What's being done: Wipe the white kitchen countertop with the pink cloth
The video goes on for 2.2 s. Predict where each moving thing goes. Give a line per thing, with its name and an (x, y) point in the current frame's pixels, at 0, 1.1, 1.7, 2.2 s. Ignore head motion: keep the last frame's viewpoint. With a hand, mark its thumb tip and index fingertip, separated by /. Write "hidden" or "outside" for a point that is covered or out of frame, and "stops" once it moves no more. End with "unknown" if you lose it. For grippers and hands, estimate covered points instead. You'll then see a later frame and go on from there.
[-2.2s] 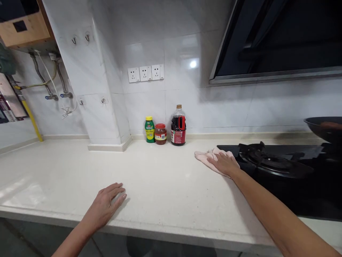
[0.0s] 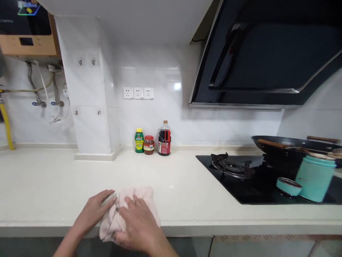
pink cloth: (130, 208) (287, 222) (141, 219) (202, 221)
right hand: (124, 229)/(125, 212) (260, 216)/(263, 207) (135, 226)/(134, 219) (206, 229)/(203, 214)

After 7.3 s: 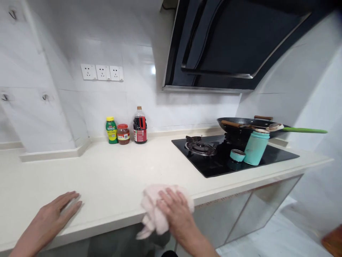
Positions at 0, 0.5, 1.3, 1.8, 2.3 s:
pink cloth: (162, 207) (246, 185) (97, 225) (205, 198) (160, 212)
right hand: (167, 215)/(158, 205) (241, 195)/(238, 179) (83, 236)/(81, 225) (202, 211)/(202, 198) (157, 223)/(153, 209)

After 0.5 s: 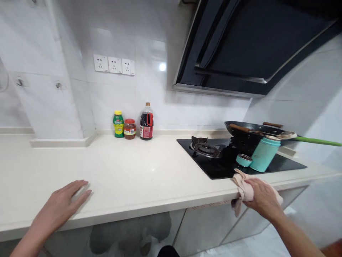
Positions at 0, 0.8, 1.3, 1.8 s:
pink cloth: (251, 190) (105, 213) (210, 198) (166, 208)
right hand: (246, 198)/(244, 182) (92, 222)/(90, 213) (206, 210)/(207, 198) (161, 217)/(159, 204)

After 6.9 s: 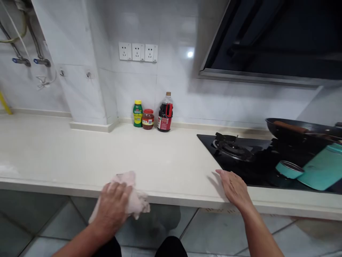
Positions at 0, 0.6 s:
pink cloth: (124, 198) (209, 201)
left hand: (138, 204)/(138, 189) (228, 211)/(228, 204)

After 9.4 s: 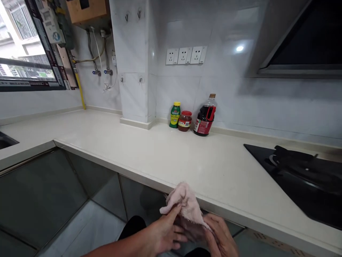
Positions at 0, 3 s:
pink cloth: (184, 208) (184, 178)
left hand: (178, 204)/(185, 224) (181, 139)/(180, 143)
right hand: (207, 230)/(200, 222) (238, 186)/(235, 182)

